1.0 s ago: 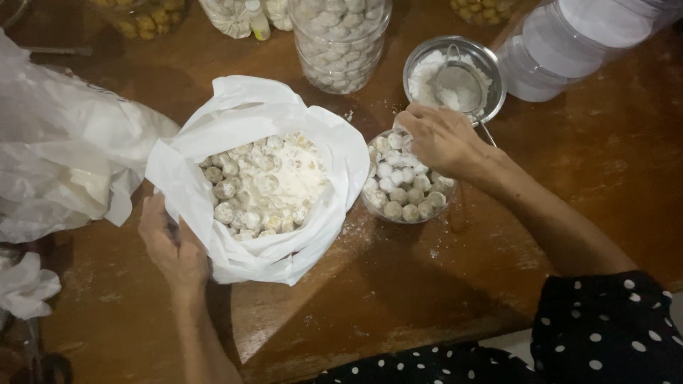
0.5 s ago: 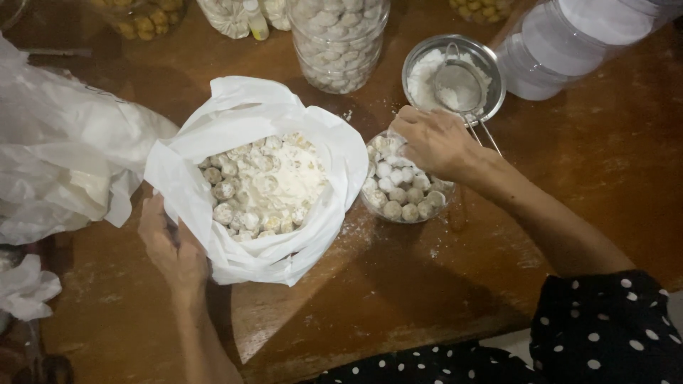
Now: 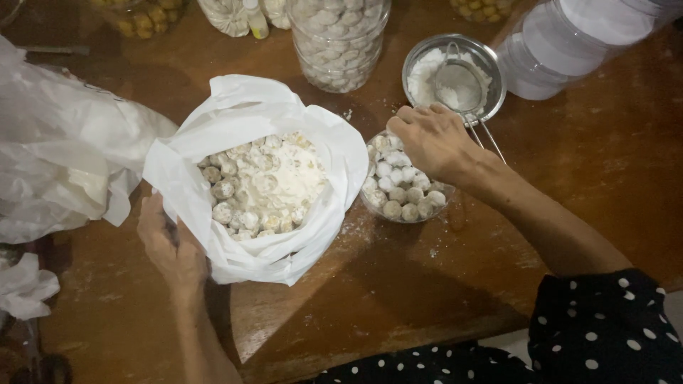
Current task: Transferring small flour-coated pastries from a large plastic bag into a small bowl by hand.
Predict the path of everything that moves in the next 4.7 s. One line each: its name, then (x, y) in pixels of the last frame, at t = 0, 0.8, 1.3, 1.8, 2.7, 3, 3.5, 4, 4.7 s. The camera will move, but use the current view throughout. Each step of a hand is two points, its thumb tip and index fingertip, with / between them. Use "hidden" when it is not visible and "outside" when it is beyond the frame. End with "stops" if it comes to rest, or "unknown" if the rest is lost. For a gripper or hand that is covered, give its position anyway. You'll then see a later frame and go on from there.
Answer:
small flour-coated pastry ball: (397, 138) (411, 136) hidden hidden hidden hidden hidden hidden hidden
small flour-coated pastry ball: hidden hidden hidden hidden (291, 194) (274, 180) (270, 182) (269, 173) (400, 150)
right hand: (410, 136)/(402, 135) (424, 139)/(423, 131) (308, 191)/(292, 190) (305, 202)/(300, 196) (301, 207)/(279, 211) (290, 192)/(262, 185) (283, 190)/(256, 183) (281, 181)/(259, 172) (407, 165)/(396, 151)

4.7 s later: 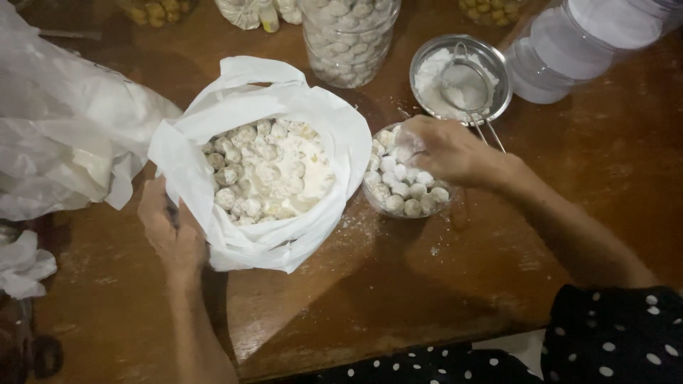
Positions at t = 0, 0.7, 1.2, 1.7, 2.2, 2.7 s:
small flour-coated pastry ball: hidden hidden hidden (269, 170) (281, 165) (306, 150)
right hand: (412, 160)/(402, 147) (392, 155)/(381, 143) (294, 170)/(286, 175) (286, 174)/(262, 170) (281, 179)/(266, 169) (304, 165)/(294, 153)

